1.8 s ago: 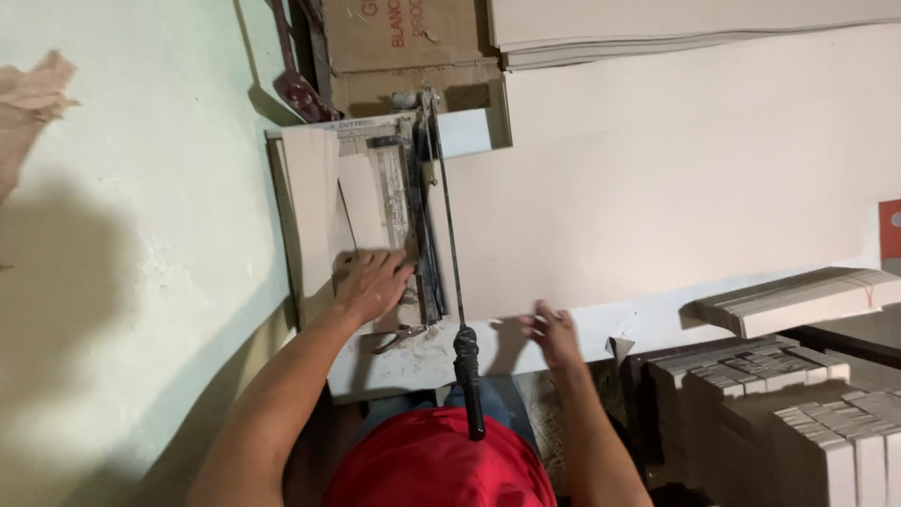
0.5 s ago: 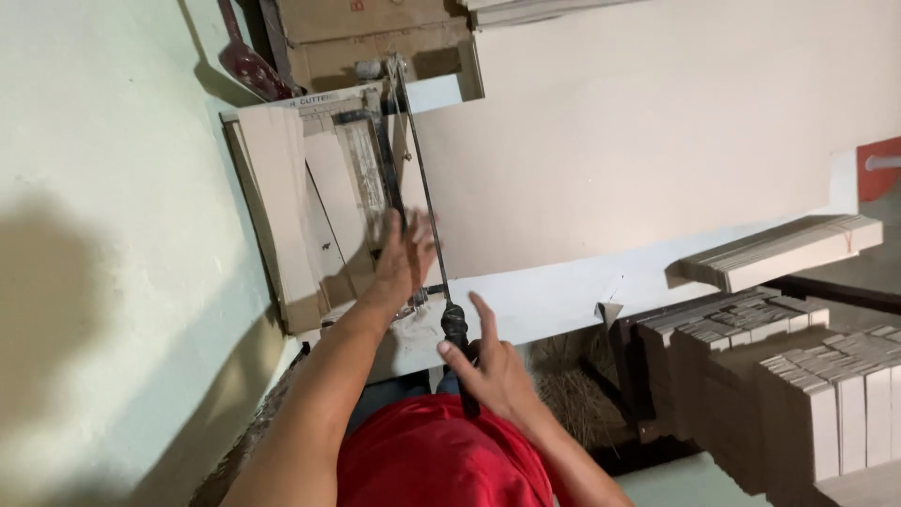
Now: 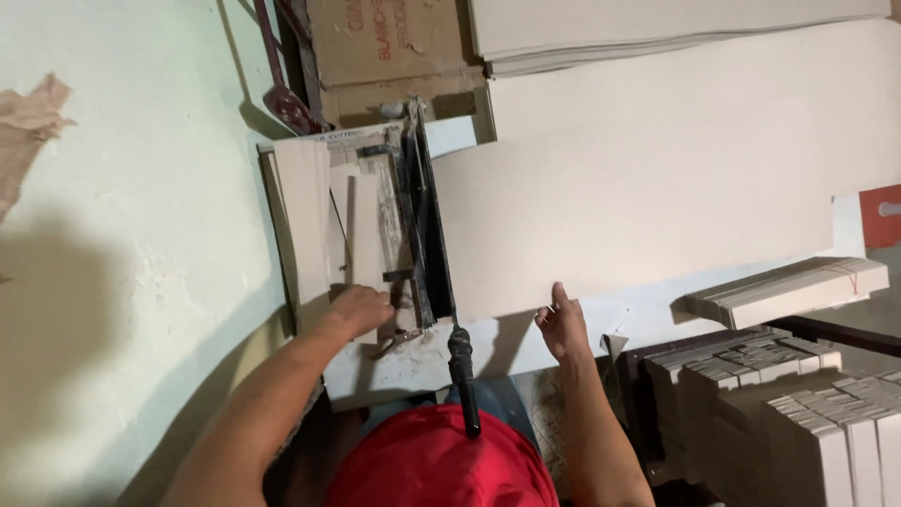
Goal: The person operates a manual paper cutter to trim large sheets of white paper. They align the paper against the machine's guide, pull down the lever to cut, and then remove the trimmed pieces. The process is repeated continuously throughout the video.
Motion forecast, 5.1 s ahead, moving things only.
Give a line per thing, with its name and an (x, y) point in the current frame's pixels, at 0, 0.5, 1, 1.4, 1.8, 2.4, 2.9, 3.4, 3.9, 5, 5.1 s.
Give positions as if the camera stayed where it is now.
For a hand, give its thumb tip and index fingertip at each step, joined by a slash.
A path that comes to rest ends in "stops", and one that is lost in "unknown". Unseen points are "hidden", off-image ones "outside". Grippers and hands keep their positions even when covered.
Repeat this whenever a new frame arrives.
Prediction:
paper cutter lever with black handle: (452, 299) (452, 299) (449, 292) (444, 265) (449, 292) (449, 292) (449, 292) (445, 273) (452, 295) (452, 295) (447, 284)
large off-white paper sheet: (633, 211) (607, 206) (607, 201) (611, 197) (611, 197) (601, 208) (596, 196) (600, 194) (617, 198) (588, 199) (587, 197)
narrow paper strip: (366, 253) (359, 218) (359, 218) (359, 218) (359, 218) hidden hidden hidden hidden hidden hidden
narrow paper strip: hidden hidden hidden (426, 222) (421, 236) (355, 216) (355, 216) (355, 216) hidden hidden hidden
left hand: (376, 320)/(380, 317) (428, 275)/(416, 231) (429, 280)/(407, 230) (427, 282)/(418, 220) (453, 298)/(441, 308) (414, 272)/(410, 240) (427, 278)/(407, 233) (431, 278)/(423, 223) (395, 302)/(391, 297) (430, 276)/(408, 246) (430, 277)/(411, 242)
right hand: (557, 285)/(559, 300) (517, 290)/(518, 296) (450, 332)/(466, 303) (457, 358)/(464, 315) (490, 314)/(491, 307) (519, 294)/(518, 305) (460, 318)/(476, 299) (442, 366)/(467, 320) (548, 271)/(556, 285) (474, 313)/(483, 297) (446, 359)/(465, 311)

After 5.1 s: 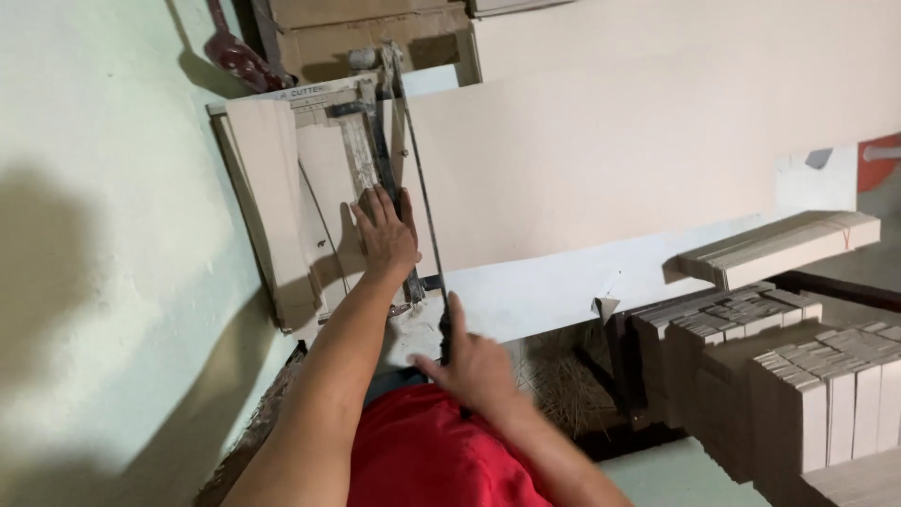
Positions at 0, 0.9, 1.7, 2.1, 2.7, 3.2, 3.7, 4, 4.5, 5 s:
paper cutter lever with black handle: (438, 265) (443, 278) (443, 278) (443, 278) (434, 243) (439, 274) (439, 274) (439, 274) (438, 253) (432, 234)
large off-white paper sheet: (588, 166) (606, 164) (585, 172) (580, 170) (590, 168) (590, 168) (592, 194) (566, 172) (580, 169) (576, 164)
narrow paper strip: hidden hidden hidden hidden (412, 191) (411, 202) (336, 197) stops
left hand: (419, 255)/(396, 217) (399, 292)/(395, 290) (418, 249)/(407, 201) (415, 258)/(399, 206) (417, 258)/(404, 199) (434, 279)/(443, 268) (385, 278)/(385, 260) (428, 255)/(405, 205) (420, 259)/(404, 197) (418, 259)/(405, 193)
right hand: (440, 347)/(459, 294) (538, 246)/(550, 259) (509, 261)/(502, 270) (457, 309)/(470, 287) (445, 338)/(456, 296) (486, 304)/(494, 280) (550, 266)/(552, 279) (520, 253)/(521, 263) (442, 350)/(455, 302) (450, 339)/(456, 294)

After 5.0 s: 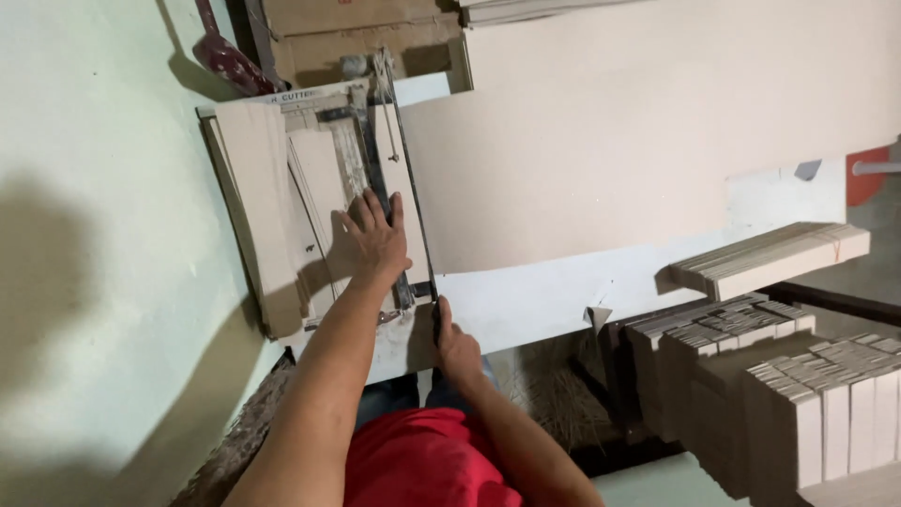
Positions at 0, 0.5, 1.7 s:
paper cutter lever with black handle: (424, 242) (429, 280) (425, 263)
large off-white paper sheet: (566, 172) (566, 172) (548, 184)
narrow paper strip: (404, 190) (398, 218) (321, 215)
left hand: (410, 267)/(397, 201) (424, 290)/(413, 287) (397, 265)/(395, 201)
right hand: (442, 348)/(447, 302) (501, 287)/(504, 284) (419, 360)/(444, 308)

